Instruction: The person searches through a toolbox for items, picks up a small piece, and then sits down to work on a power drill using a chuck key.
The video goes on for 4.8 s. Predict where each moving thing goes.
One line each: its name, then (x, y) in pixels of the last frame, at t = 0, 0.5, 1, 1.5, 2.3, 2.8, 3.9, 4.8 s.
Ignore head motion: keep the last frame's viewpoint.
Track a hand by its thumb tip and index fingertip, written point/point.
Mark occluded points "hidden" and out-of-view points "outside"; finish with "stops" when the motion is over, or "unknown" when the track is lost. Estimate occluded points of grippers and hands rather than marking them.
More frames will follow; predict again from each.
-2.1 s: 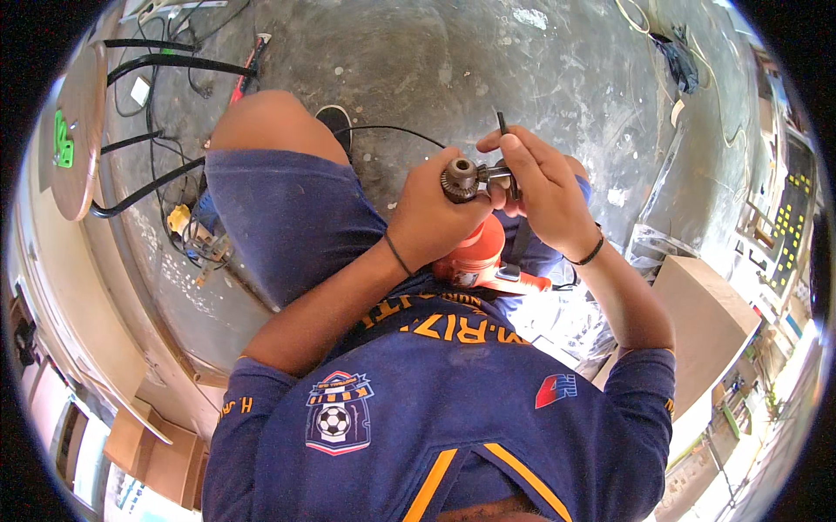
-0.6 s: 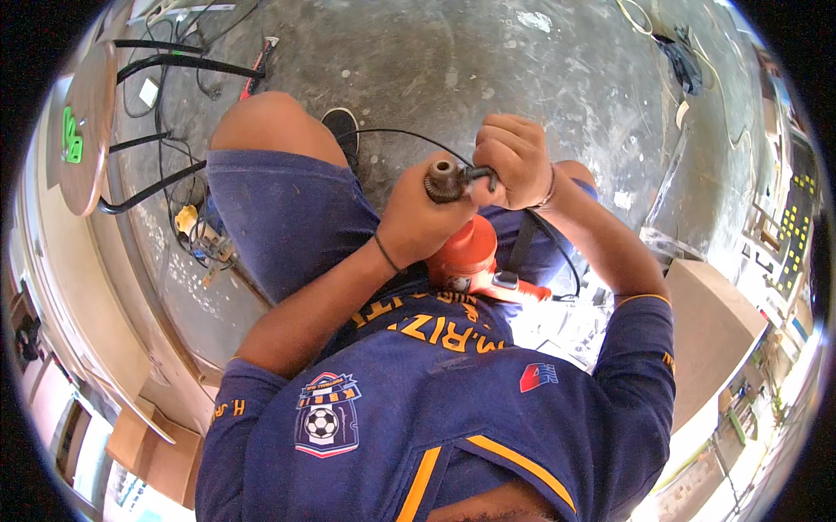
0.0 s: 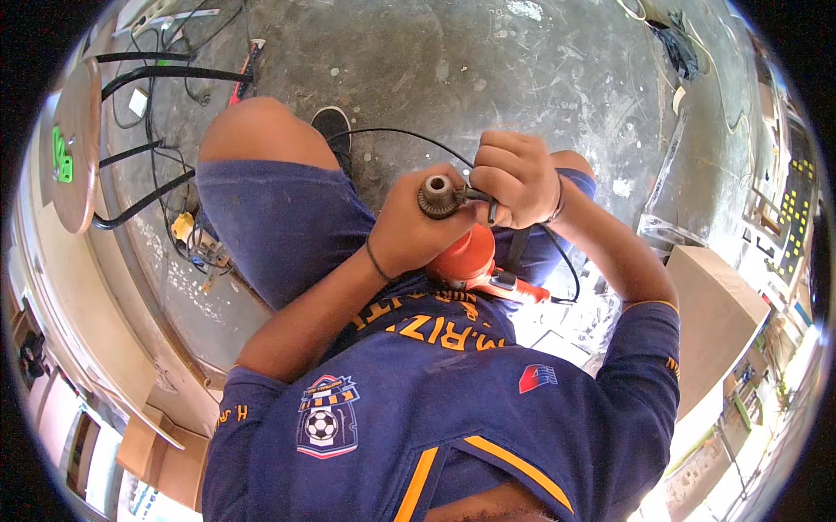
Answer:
orange corded power drill: (466, 253) (465, 259) (482, 270) (484, 282) (498, 273) (472, 268) (485, 269) (466, 255)
metal T-handle chuck key: (482, 197) (479, 192) (495, 232) (485, 247) (489, 226) (473, 194) (484, 215) (498, 211)
left hand: (477, 212)/(462, 205) (473, 210)/(457, 201) (489, 248)/(469, 227) (482, 272)/(474, 251) (489, 247)/(491, 231) (464, 255)/(460, 235) (480, 251)/(477, 236) (470, 221)/(452, 208)
right hand: (470, 218)/(465, 178) (466, 198)/(480, 197) (499, 239)/(495, 240) (491, 233)/(491, 254) (497, 221)/(484, 204) (489, 253)/(465, 188) (458, 181)/(470, 197) (504, 221)/(490, 194)

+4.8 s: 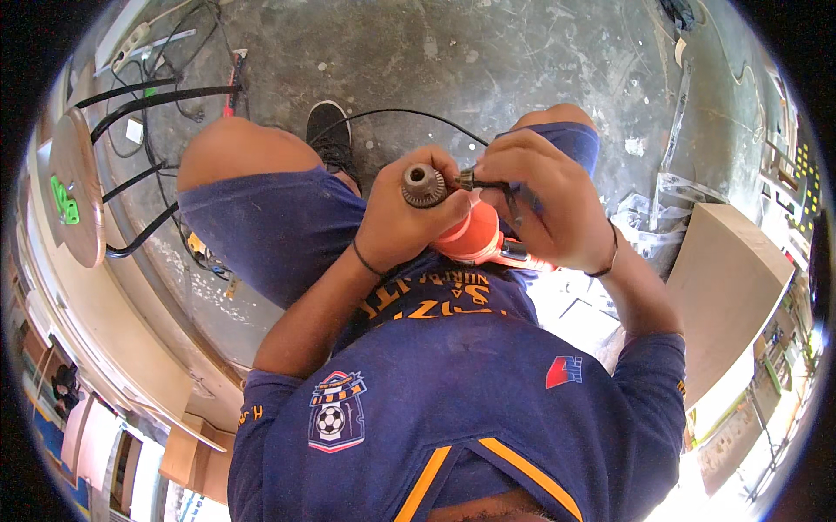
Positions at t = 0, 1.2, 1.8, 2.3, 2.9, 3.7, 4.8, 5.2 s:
orange corded power drill: (470, 234) (481, 243) (487, 240) (489, 237) (473, 242) (479, 255) (490, 253) (477, 249)
metal T-handle chuck key: (494, 185) (498, 186) (499, 191) (481, 176) (460, 178) (463, 194) (485, 194) (480, 168)
left hand: (470, 198)/(450, 187) (478, 200)/(456, 173) (470, 232)/(470, 184) (485, 209)/(461, 183) (475, 204)/(449, 182) (493, 243)/(474, 223) (493, 230)/(494, 214) (484, 222)/(478, 211)
right hand: (503, 195)/(481, 169) (496, 187)/(496, 179) (497, 171)/(496, 173) (471, 119)/(474, 163) (450, 131)/(461, 156) (441, 181)/(472, 178) (475, 181)/(484, 167) (438, 193)/(469, 178)

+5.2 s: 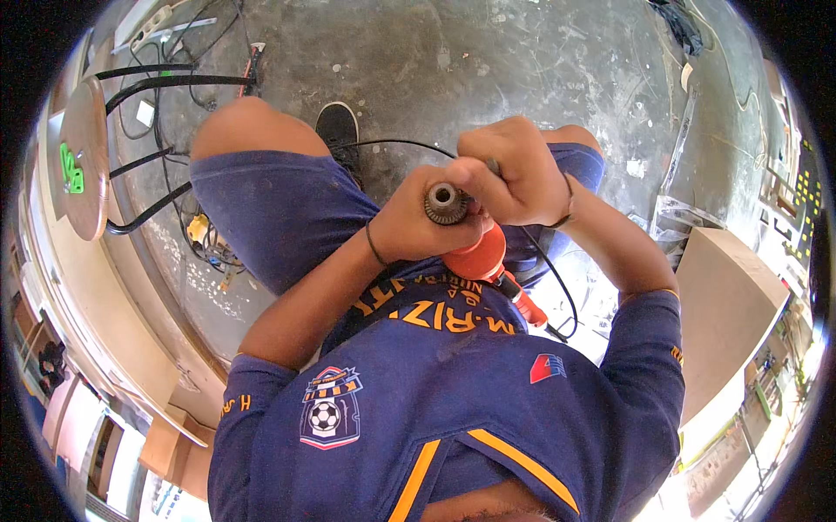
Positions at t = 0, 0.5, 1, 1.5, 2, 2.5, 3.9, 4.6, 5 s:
orange corded power drill: (478, 253) (476, 240) (485, 232) (498, 252) (488, 257) (494, 256) (487, 238) (483, 243) (496, 247)
metal T-handle chuck key: (489, 171) (475, 162) (555, 188) (511, 202) (507, 213) (515, 215) (480, 173) (486, 179) (491, 184)
left hand: (486, 227)/(481, 216) (491, 195)/(478, 193) (492, 202)/(481, 180) (492, 229)/(480, 195) (481, 231)/(476, 192) (487, 238)/(480, 199) (494, 195)/(475, 190) (496, 197)/(475, 189) (504, 206)/(487, 197)
right hand: (446, 191)/(477, 181) (470, 180)/(480, 147) (549, 178)/(530, 178) (511, 175)/(504, 179) (493, 188)/(496, 195) (503, 188)/(519, 195) (472, 104)/(487, 141) (458, 167)/(487, 160) (486, 122)/(496, 144)

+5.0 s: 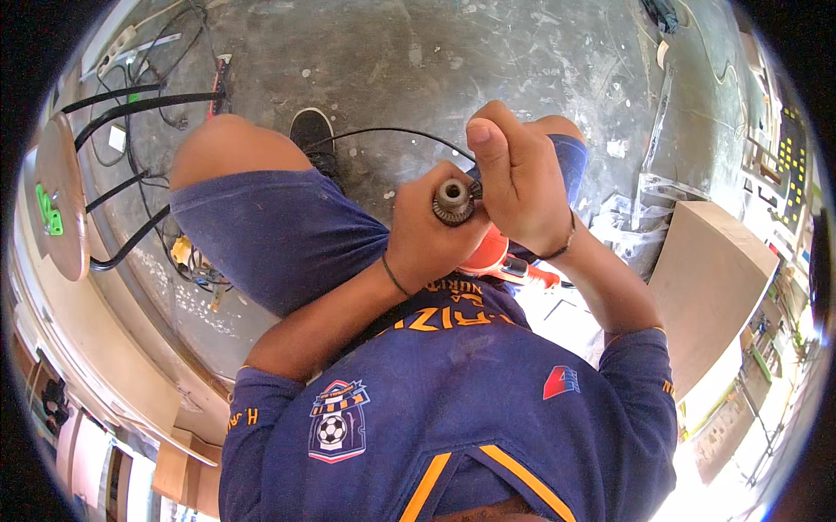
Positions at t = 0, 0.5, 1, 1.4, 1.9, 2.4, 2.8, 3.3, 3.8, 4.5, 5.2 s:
orange corded power drill: (486, 248) (494, 250) (507, 253) (497, 273) (524, 247) (517, 154) (473, 135) (512, 139) (475, 146) (467, 173) (477, 165)
metal T-handle chuck key: (477, 189) (497, 192) (505, 223) (510, 249) (549, 183) (575, 134) (519, 140) (572, 128) (589, 104) (497, 112) (511, 107)
left hand: (490, 205)/(473, 198) (502, 210)/(481, 198) (518, 214)/(498, 198) (506, 262)/(504, 243) (550, 238)/(544, 224) (516, 133)/(506, 134) (474, 110)/(467, 110) (502, 130)/(509, 114) (512, 89)/(484, 86) (485, 149)/(472, 122) (498, 141)/(477, 121)
right hand: (468, 126)/(478, 145) (503, 144)/(504, 162) (521, 123)/(515, 153) (522, 199)/(513, 199) (572, 157)/(549, 175) (582, 102)/(575, 105) (516, 147)/(529, 129) (571, 140)/(555, 119) (581, 142)/(579, 117) (509, 142)/(517, 106) (514, 157)/(514, 100)

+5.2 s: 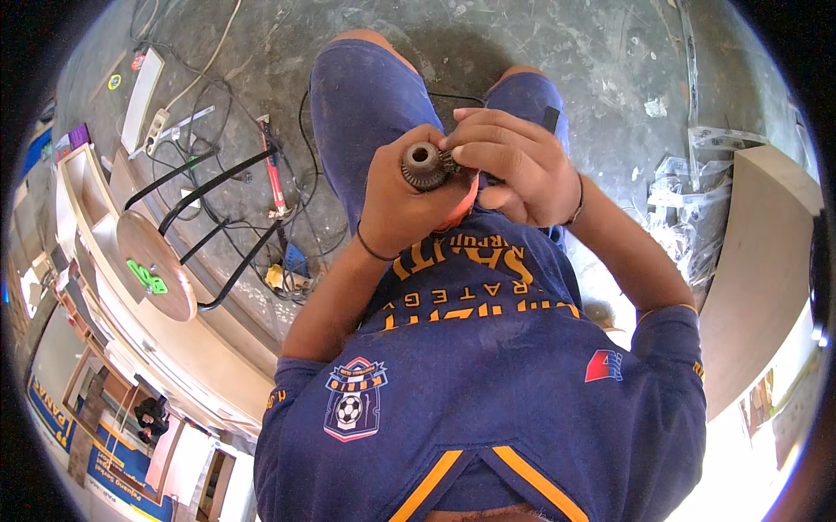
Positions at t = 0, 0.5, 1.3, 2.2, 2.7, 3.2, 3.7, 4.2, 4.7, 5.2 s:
orange corded power drill: (460, 204) (454, 175) (461, 177) (453, 184) (461, 190) (486, 194) (453, 196) (461, 189) (449, 191) (452, 164)
metal T-handle chuck key: (456, 163) (488, 175) (491, 173) (479, 172) (487, 173) (508, 173) (473, 166) (495, 127) (461, 171) (474, 176)
left hand: (473, 178)/(452, 165) (482, 181)/(463, 173) (481, 207)/(485, 184) (480, 203)/(464, 186) (486, 204)/(474, 191) (507, 210)/(502, 193) (480, 225)/(491, 178) (483, 214)/(473, 196) (462, 177)/(448, 163) (493, 153)/(470, 157)
right hand: (468, 205)/(457, 156) (477, 213)/(484, 161) (484, 193)/(491, 160) (479, 168)/(480, 163) (486, 162)/(492, 164) (513, 147)/(508, 145) (497, 213)/(467, 145) (478, 120)/(487, 128) (488, 196)/(480, 177) (502, 202)/(488, 180)

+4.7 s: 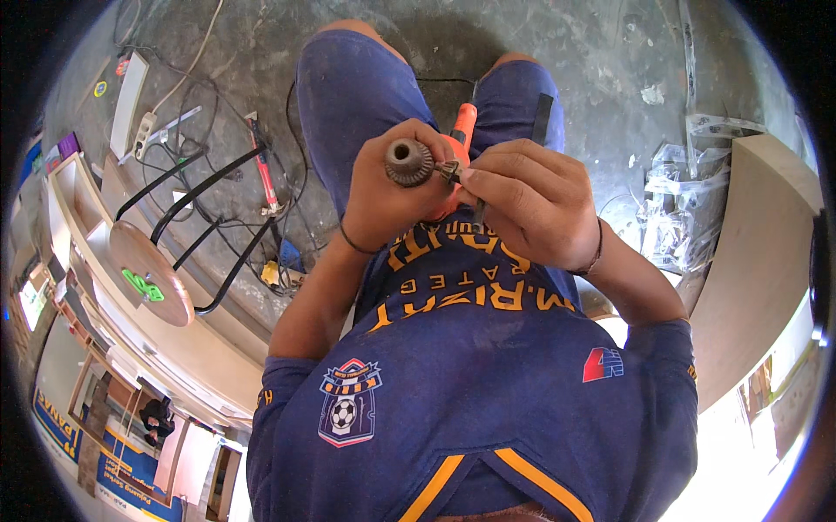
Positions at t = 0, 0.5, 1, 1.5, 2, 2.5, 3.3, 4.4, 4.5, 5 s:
orange corded power drill: (441, 189) (444, 162) (458, 140) (477, 155) (464, 167) (455, 169) (464, 185) (413, 169) (419, 178) (468, 193)
metal T-handle chuck key: (453, 171) (467, 176) (483, 146) (523, 157) (513, 163) (490, 170) (504, 174) (523, 138) hidden hidden
left hand: (454, 174)/(440, 161) (486, 149)/(462, 154) (500, 135)/(470, 136) (511, 159)/(487, 155) (498, 171)/(485, 162) (494, 176)/(478, 162) (495, 192)/(485, 173) (359, 133)/(342, 141) (339, 132)/(328, 146) (444, 159)/(416, 165)
right hand: (481, 196)/(473, 178) (496, 202)/(481, 182) (504, 176)/(497, 150) (521, 158)/(527, 161) (532, 175)/(520, 128) (524, 183)/(509, 153) (510, 156)/(501, 155) (513, 138)/(514, 134) (518, 153)/(521, 138) (510, 184)/(513, 140)

